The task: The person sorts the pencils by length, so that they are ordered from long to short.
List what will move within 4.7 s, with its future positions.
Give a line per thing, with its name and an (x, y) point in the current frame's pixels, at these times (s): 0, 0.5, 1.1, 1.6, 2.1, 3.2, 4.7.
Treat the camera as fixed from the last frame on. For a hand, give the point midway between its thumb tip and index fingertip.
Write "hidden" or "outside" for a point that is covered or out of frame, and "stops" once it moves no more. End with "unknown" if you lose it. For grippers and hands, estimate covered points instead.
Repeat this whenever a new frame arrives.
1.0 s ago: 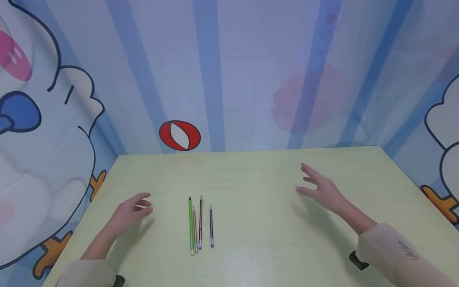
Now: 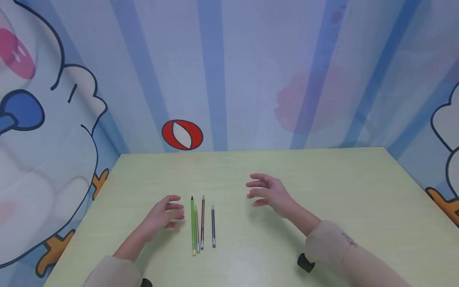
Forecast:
green pencil: (193, 226) (193, 226) (193, 226) (193, 226) (193, 226) (191, 227) (197, 215)
red striped pencil: (202, 222) (202, 222) (202, 222) (202, 222) (203, 222) (205, 223) (205, 212)
left hand: (186, 199) (190, 202) (195, 207) (196, 208) (196, 210) (196, 210) (199, 200)
right hand: (247, 180) (228, 186) (210, 198) (204, 204) (202, 207) (204, 211) (206, 201)

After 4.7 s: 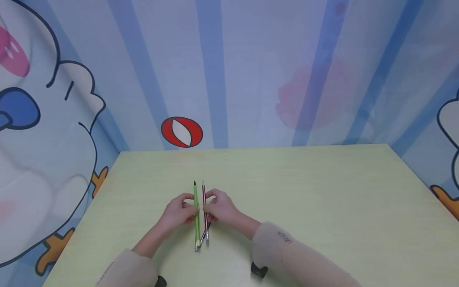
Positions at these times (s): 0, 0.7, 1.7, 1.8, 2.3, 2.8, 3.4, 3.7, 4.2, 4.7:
green pencil: (196, 214) (222, 213) (238, 216) (242, 215) (256, 209) (260, 204) stops
red striped pencil: (205, 210) (231, 214) (245, 216) (248, 216) (270, 217) (288, 221) (292, 220) (291, 220) (284, 208) (273, 201)
left hand: (199, 199) (222, 197) (238, 200) (241, 199) (254, 194) (257, 193) stops
right hand: (206, 199) (229, 201) (242, 202) (245, 202) (266, 205) (282, 207) (286, 206) (285, 207) (279, 194) (269, 189)

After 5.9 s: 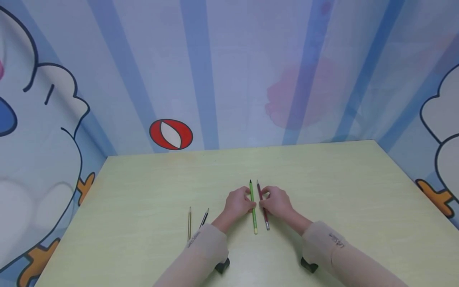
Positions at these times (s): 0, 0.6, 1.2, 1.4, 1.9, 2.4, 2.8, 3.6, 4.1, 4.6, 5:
left hand: (251, 194) (251, 193) (251, 193) (251, 193) (251, 193) (248, 193) (228, 187) (190, 202) (192, 213) (194, 216) (194, 216)
right hand: (257, 194) (257, 195) (257, 195) (257, 196) (258, 195) (257, 188) (242, 183) (209, 207) (204, 214) stops

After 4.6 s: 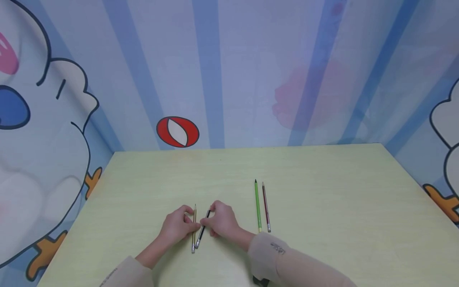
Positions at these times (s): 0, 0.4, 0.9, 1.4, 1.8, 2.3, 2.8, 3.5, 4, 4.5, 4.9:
yellow striped pencil: (194, 229) (194, 229) (193, 229) (193, 229) (196, 225) (210, 215) (225, 217) (241, 219) (258, 210) (274, 204) (281, 206)
short dark blue pencil: (203, 227) (205, 228) (211, 230) (211, 230) (213, 226) (221, 216) (233, 218) (246, 222) (268, 223) (288, 219) (297, 215)
left hand: (199, 213) (199, 214) (198, 214) (198, 214) (199, 211) (212, 202) (225, 203) (239, 205) (255, 197) (270, 192) (277, 193)
right hand: (207, 211) (206, 211) (209, 214) (209, 215) (211, 212) (220, 202) (231, 203) (244, 207) (262, 208) (282, 203) (291, 200)

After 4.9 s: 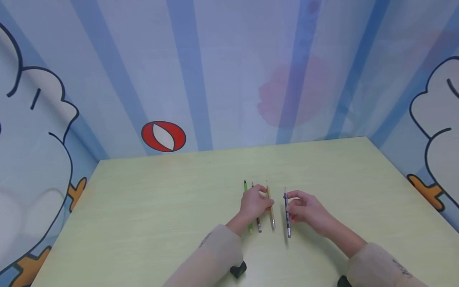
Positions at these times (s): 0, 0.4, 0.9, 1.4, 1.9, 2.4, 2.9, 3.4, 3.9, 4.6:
short dark blue pencil: (287, 213) (291, 211) (292, 212) (292, 212) (294, 211) (295, 210) (289, 204) (279, 205) (276, 209) (274, 211)
right hand: (280, 199) (284, 197) (285, 197) (286, 198) (287, 197) (288, 197) (283, 191) (273, 192) (269, 195) (268, 198)

